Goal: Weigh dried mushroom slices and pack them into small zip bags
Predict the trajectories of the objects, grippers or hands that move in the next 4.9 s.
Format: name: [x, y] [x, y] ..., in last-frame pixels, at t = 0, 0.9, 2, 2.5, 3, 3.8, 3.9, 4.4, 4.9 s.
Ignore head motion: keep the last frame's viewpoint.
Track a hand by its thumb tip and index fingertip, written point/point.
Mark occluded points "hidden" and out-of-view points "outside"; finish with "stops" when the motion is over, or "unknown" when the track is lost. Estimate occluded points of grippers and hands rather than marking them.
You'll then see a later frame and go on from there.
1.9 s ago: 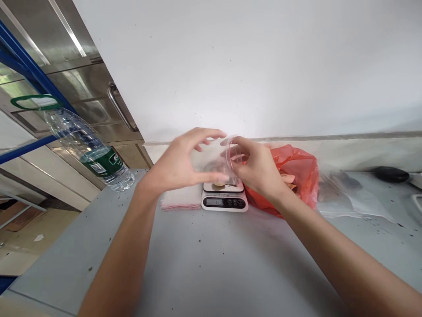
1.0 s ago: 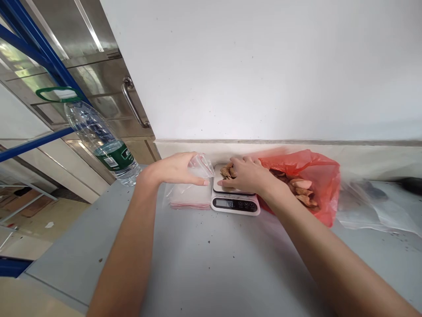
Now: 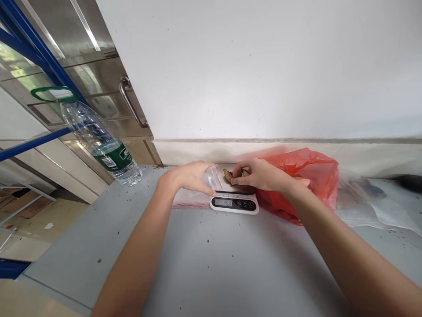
small clear zip bag: [204, 182] [215, 171] [245, 170] [245, 164] [246, 168] [251, 175] [250, 172] [248, 172] [243, 166]
handful of tan dried mushroom slices: [232, 177] [208, 187] [241, 192] [235, 183] [239, 183] [245, 195] [243, 189] [237, 190] [231, 187]
left hand: [217, 197]/[216, 178] [237, 176]/[233, 157] [237, 151]/[230, 141] [233, 142]/[228, 148] [246, 148]/[234, 155] [253, 154]/[249, 158] [250, 152]/[246, 159] [243, 149]/[240, 160] [236, 140]/[237, 149]
right hand: [235, 181]/[233, 184] [230, 155]/[229, 146] [278, 155]/[277, 149] [273, 159]/[289, 165] [265, 166]/[287, 174] [258, 162]/[282, 172] [256, 162]/[279, 171] [253, 162]/[272, 169] [258, 161]/[281, 168]

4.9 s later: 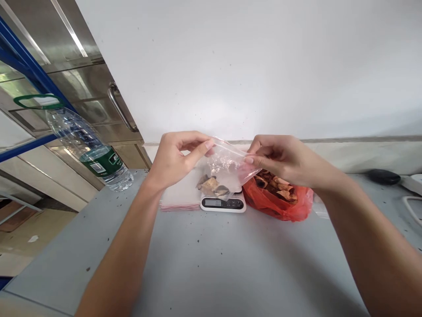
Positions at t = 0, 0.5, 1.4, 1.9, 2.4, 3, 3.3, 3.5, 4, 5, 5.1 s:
small clear zip bag: [226, 167] [265, 181] [325, 165] stops
handful of tan dried mushroom slices: [213, 188] [250, 201] [326, 166] stops
handful of brown and white dried mushroom slices: hidden hidden hidden hidden hidden hidden [276, 182] [275, 182] [277, 176] [278, 173] [277, 170]
left hand: [218, 144]/[220, 152] [245, 141]/[258, 135] [293, 205]/[295, 199] [264, 186]/[266, 188] [259, 183]/[263, 185] [254, 181]/[257, 185] [245, 179]/[250, 183] [246, 180]/[250, 185] [245, 181]/[249, 186] [232, 181]/[237, 182] [232, 182]/[236, 182]
right hand: [237, 163]/[259, 168] [270, 184]/[256, 192] [345, 172]/[316, 169] [275, 202]/[255, 181] [276, 195]/[254, 179] [288, 193]/[266, 183] [282, 191]/[272, 186] [278, 192]/[277, 190] [277, 184]/[273, 185] [269, 181]/[264, 177] [270, 178]/[265, 174]

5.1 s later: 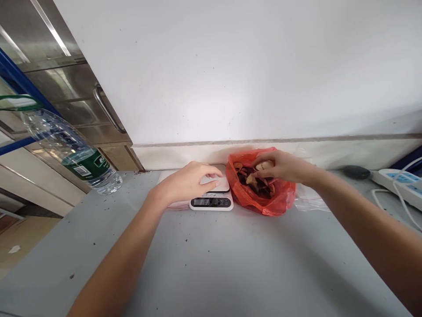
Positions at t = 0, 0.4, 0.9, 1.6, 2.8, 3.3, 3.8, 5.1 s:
handful of brown and white dried mushroom slices: [260, 169] [241, 159] [204, 172] [206, 177] [201, 182] stops
dark dried mushroom slice: hidden hidden hidden [229, 222] [206, 173] hidden hidden hidden
left hand: [217, 182]/[223, 182] [209, 179]/[212, 175] [197, 185]/[199, 178] [188, 183]/[188, 172] [184, 184]/[186, 173] [182, 183]/[184, 175] [182, 185]/[184, 176] [168, 201]/[167, 202]
right hand: [254, 177]/[250, 173] [242, 166]/[237, 164] [212, 178]/[205, 175] [218, 184]/[211, 171] [206, 173]/[207, 178] unknown

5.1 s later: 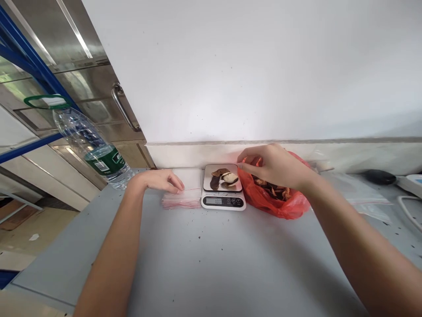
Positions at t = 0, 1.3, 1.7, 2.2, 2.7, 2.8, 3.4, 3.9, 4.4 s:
handful of brown and white dried mushroom slices: [224, 180] [224, 180] [224, 180] [224, 180] [224, 180] [224, 180] [224, 180] [215, 177] [220, 173]
small clear zip bag: [182, 188] [195, 166] [196, 166] [195, 166] [205, 172] [205, 172] [183, 176] [184, 182] [192, 184]
left hand: [182, 198]/[180, 199] [196, 162]/[190, 170] [195, 161]/[192, 168] [192, 157]/[192, 163] [216, 203]/[217, 138] [215, 202]/[216, 141] [196, 184]/[189, 159] [200, 188]/[192, 164] [209, 196]/[201, 171]
right hand: [240, 165]/[242, 172] [211, 175]/[199, 164] [206, 169]/[200, 167] [204, 163]/[202, 172] [200, 173]/[200, 167] [198, 173]/[202, 169] [214, 167]/[220, 153] [209, 189]/[215, 173] [227, 180]/[221, 180]

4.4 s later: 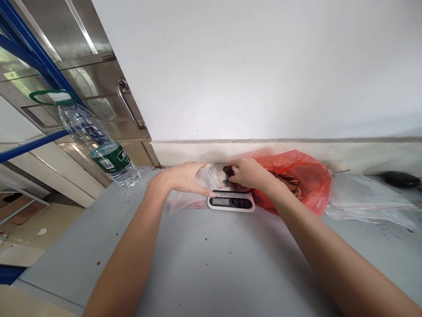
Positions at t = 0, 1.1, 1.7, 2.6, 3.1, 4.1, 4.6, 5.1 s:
handful of brown and white dried mushroom slices: [229, 173] [202, 190] hidden [236, 177] [239, 174] [232, 178] [239, 177] [243, 181]
small clear zip bag: [198, 183] [205, 180] [225, 171] [231, 156] [225, 160] [228, 163] [232, 163] [238, 169]
left hand: [217, 196]/[208, 170] [231, 184]/[223, 171] [232, 158]/[226, 136] [222, 148]/[212, 148] [225, 138]/[218, 142] [228, 134]/[217, 146] [230, 139]/[213, 150] [239, 155]/[230, 160]
right hand: [235, 180]/[228, 180] [219, 168]/[218, 156] [231, 153]/[244, 158] [240, 158]/[243, 132] [235, 163]/[236, 153] [241, 145]/[260, 160] [244, 149]/[266, 158] [240, 161]/[260, 169]

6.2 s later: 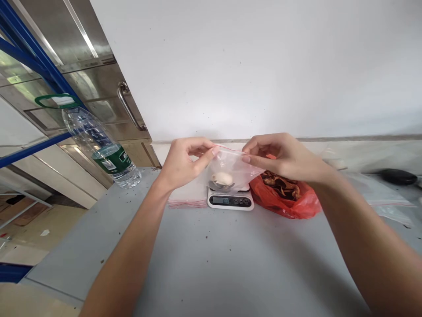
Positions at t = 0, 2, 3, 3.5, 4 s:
handful of brown and white dried mushroom slices: [222, 181] [382, 140] [351, 167] stops
small clear zip bag: [231, 169] [399, 143] [347, 165] stops
left hand: [222, 150]/[222, 158] [291, 185]/[293, 192] [260, 177]/[262, 184] [257, 174]/[259, 183] [257, 176]/[257, 184]
right hand: [237, 160]/[248, 167] [391, 159]/[363, 145] [276, 196]/[266, 185] [275, 195]/[266, 183] [279, 193]/[260, 180]

